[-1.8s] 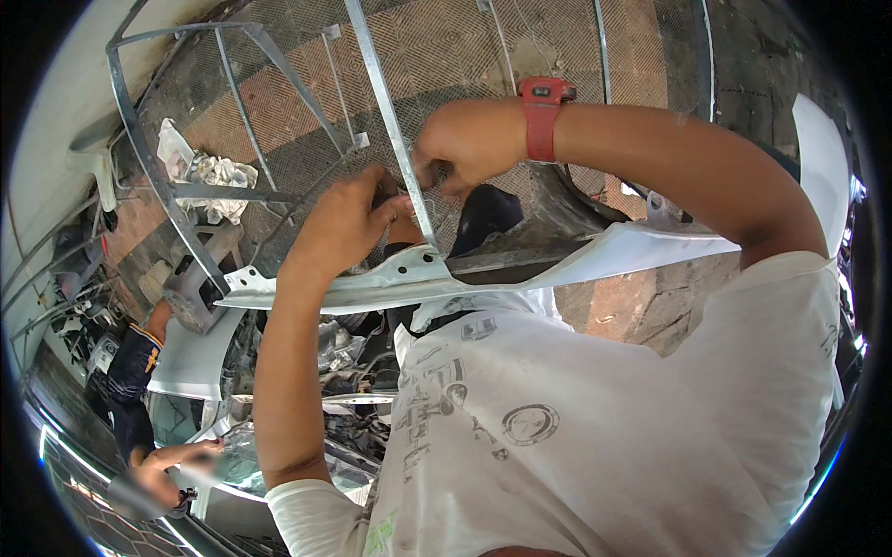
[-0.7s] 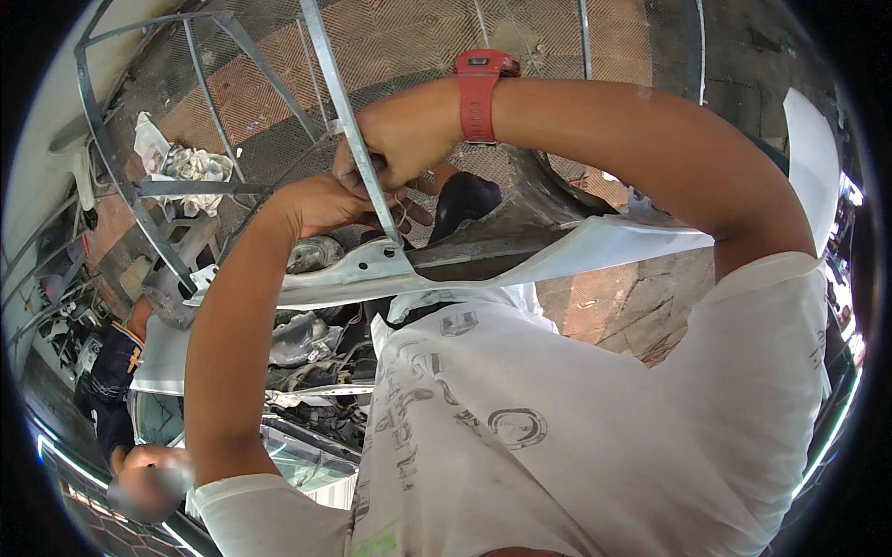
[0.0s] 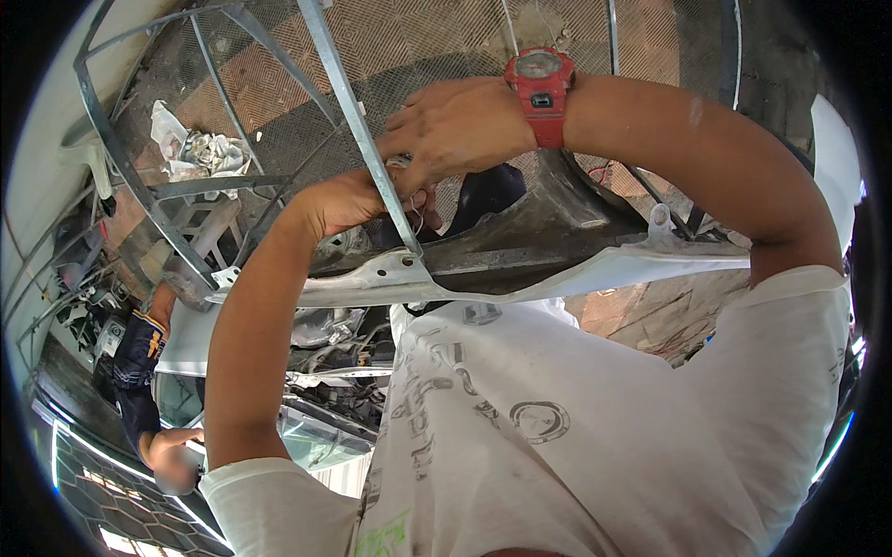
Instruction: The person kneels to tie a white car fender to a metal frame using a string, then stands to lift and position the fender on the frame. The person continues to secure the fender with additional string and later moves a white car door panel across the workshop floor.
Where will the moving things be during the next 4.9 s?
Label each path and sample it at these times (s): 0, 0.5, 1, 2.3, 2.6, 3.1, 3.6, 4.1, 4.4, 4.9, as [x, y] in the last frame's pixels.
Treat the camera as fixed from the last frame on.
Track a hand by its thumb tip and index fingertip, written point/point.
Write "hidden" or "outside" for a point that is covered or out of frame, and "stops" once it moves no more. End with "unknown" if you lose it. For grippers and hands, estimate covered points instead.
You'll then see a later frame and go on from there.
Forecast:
thin wire tie string: [415, 216] [423, 215] [428, 192] [456, 162] [458, 167] [417, 167] [392, 159] [420, 170] [431, 165] [463, 220]
left hand: [427, 200]/[430, 203] [412, 196]/[416, 194] [423, 185]/[425, 187] [392, 206]/[400, 195] [377, 201]/[398, 189] [396, 197]/[403, 182] [417, 194]/[404, 178] [437, 189]/[413, 152] [435, 193]/[404, 165] [402, 204]/[384, 194]
right hand: [431, 180]/[408, 190] [451, 203]/[429, 199] [435, 189]/[422, 165] [441, 130]/[457, 151] [431, 145]/[453, 160] [395, 177]/[413, 176] [357, 148]/[365, 153] [412, 171]/[397, 169] [422, 182]/[436, 182] [475, 205]/[504, 178]

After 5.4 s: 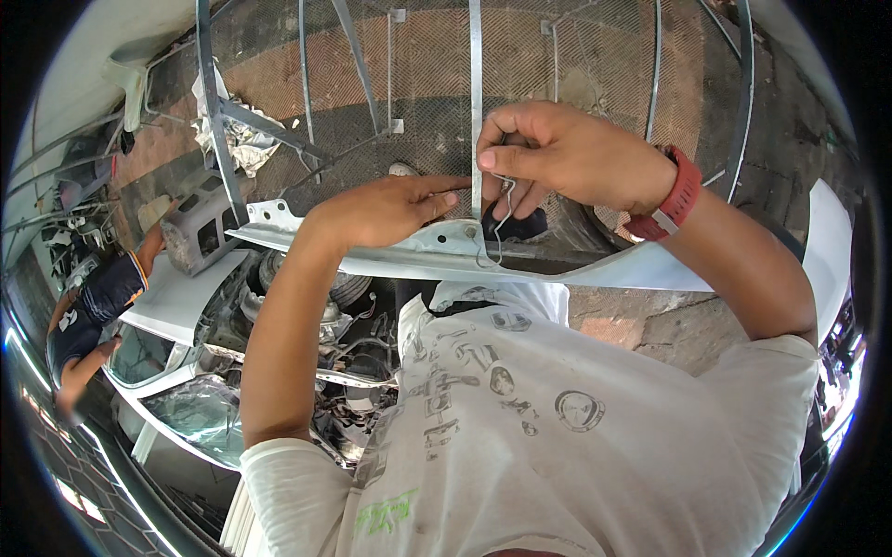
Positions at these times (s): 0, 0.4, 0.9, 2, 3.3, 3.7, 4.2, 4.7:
white car fender: [516, 274] [499, 261] [487, 215] [487, 215] [466, 249] [426, 252] [439, 242] [441, 238]
thin wire tie string: [503, 216] [478, 253] [497, 244] [418, 419] [265, 393] [186, 338] [209, 304] [230, 308]
left hand: [455, 200]/[455, 190] [453, 224]/[443, 224] [304, 258]/[315, 222] [224, 204]/[236, 196] [246, 231]/[243, 211] [246, 228]/[247, 211] [249, 213]/[245, 197] [268, 203]/[256, 172]
right hand: [483, 166]/[486, 175] [477, 201]/[466, 163] [501, 235]/[500, 189] [449, 469]/[465, 468] [272, 430]/[275, 436] [189, 378]/[192, 385] [218, 337]/[223, 340] [243, 335]/[248, 336]

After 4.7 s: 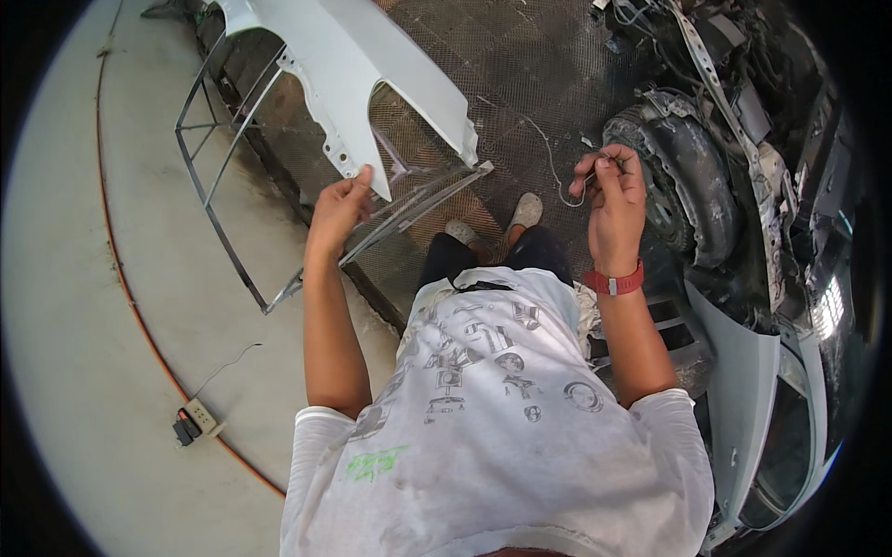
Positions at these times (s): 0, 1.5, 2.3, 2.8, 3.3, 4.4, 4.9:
white car fender: [348, 58] [335, 51] [327, 76] [318, 81] [297, 90] stops
thin wire tie string: [563, 192] [583, 196] [474, 292] [388, 293] [348, 264] [389, 237] [398, 229]
left hand: [369, 170]/[370, 198] [325, 149]/[344, 147] [348, 138]/[372, 137] [349, 136]/[370, 137] [335, 183]/[355, 193] [355, 157]/[372, 158] [369, 156]/[384, 162]
right hand: [601, 160]/[601, 152] [625, 173]/[626, 162] [514, 292]/[526, 284] [420, 292]/[428, 279] [351, 298]/[341, 291] [367, 227]/[373, 223] [365, 210]/[371, 209]

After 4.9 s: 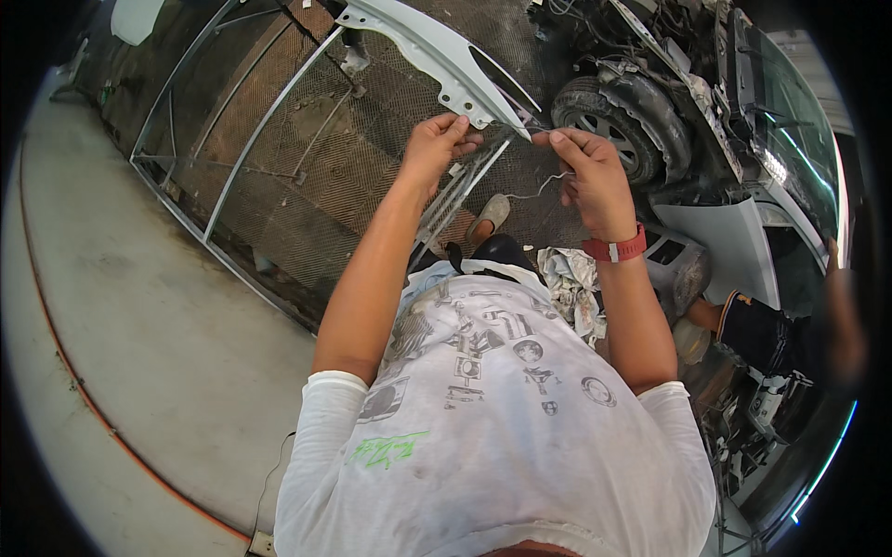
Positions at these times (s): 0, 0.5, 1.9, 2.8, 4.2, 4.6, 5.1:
thin wire tie string: [544, 167] [527, 149] [500, 144] [469, 139] [471, 150] [471, 146] [467, 143]
left hand: [466, 116]/[475, 124] [469, 120]/[476, 123] [473, 135]/[469, 133] [468, 128]/[475, 145] [456, 149]/[467, 147] [459, 153]/[475, 147] [459, 145]/[469, 143]
right hand: [554, 132]/[536, 141] [534, 115]/[517, 120] [533, 141]/[524, 128] [495, 202]/[485, 144] [481, 198]/[483, 154] stops

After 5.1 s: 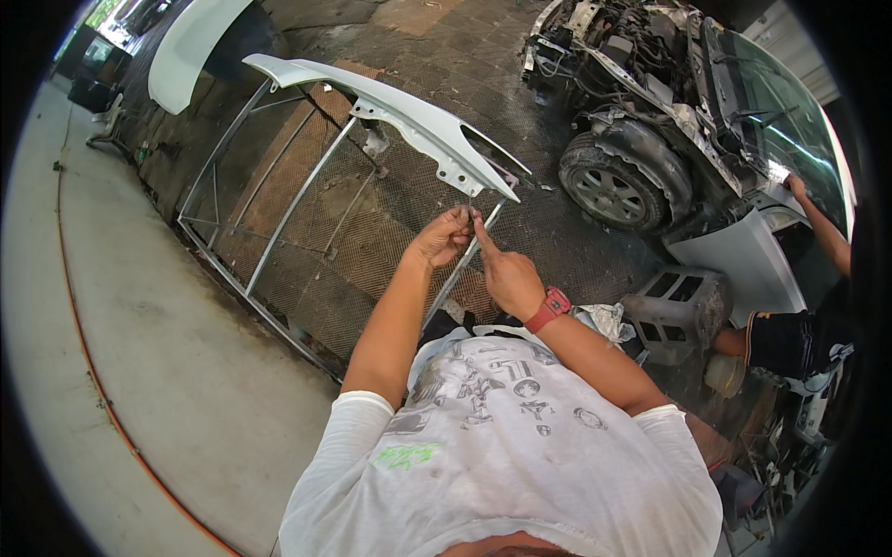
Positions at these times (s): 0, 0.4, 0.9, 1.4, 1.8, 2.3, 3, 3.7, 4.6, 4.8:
thin wire tie string: [470, 210] [469, 209] [470, 206] [468, 211] [462, 209] [468, 213] [464, 237] [427, 254] [435, 247] [427, 251]
left hand: [463, 213]/[473, 210] [460, 216]/[472, 213] [468, 211]/[467, 217] [475, 213]/[460, 221] [447, 189]/[468, 207] [463, 196]/[471, 223] [467, 211]/[463, 227] [454, 217]/[455, 216] [432, 230]/[438, 219] [427, 238]/[433, 225]
right hand: [486, 260]/[482, 217] [482, 257]/[479, 219] [484, 268]/[480, 221] [481, 272]/[481, 231] [471, 260]/[471, 226] [482, 252]/[474, 223] [481, 279]/[481, 249] [465, 293]/[452, 280] [464, 276]/[460, 276] [469, 274]/[464, 273]

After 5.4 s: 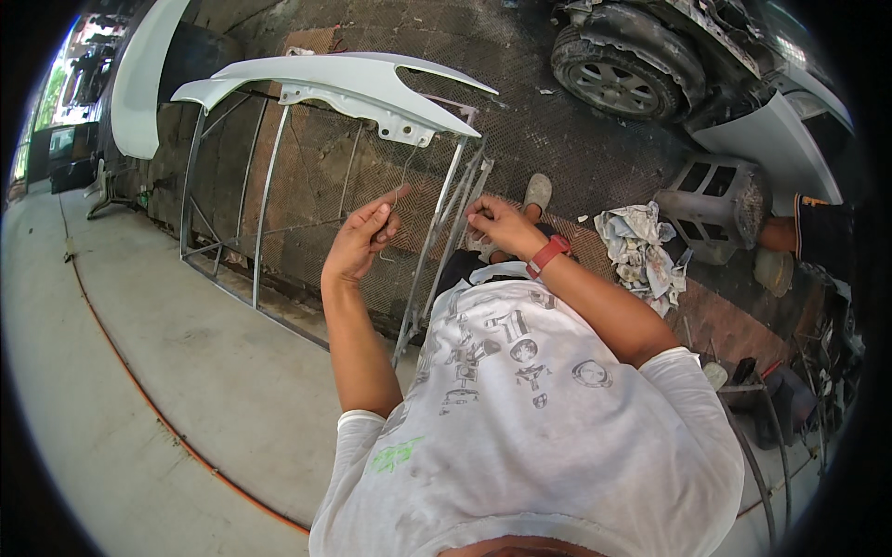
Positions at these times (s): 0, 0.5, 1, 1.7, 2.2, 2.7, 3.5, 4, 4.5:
thin wire tie string: [393, 206] [432, 194] [442, 191] [436, 176] [446, 180] [451, 211] [445, 221] [436, 229] [440, 231]
left hand: [391, 206]/[403, 189] [437, 202]/[436, 196] [434, 196]/[435, 188] [430, 189]/[431, 182] [425, 184]/[442, 187] [449, 189]/[450, 180] [447, 191]/[444, 183] [439, 189]/[438, 186] [439, 188]/[439, 187]
right hand: [469, 216]/[468, 217] [452, 203]/[448, 191] [453, 197]/[445, 185] [434, 195]/[442, 191] [468, 180]/[464, 177] [460, 241]/[464, 238] [445, 243]/[449, 254] [439, 243]/[440, 257] [445, 252]/[445, 264]

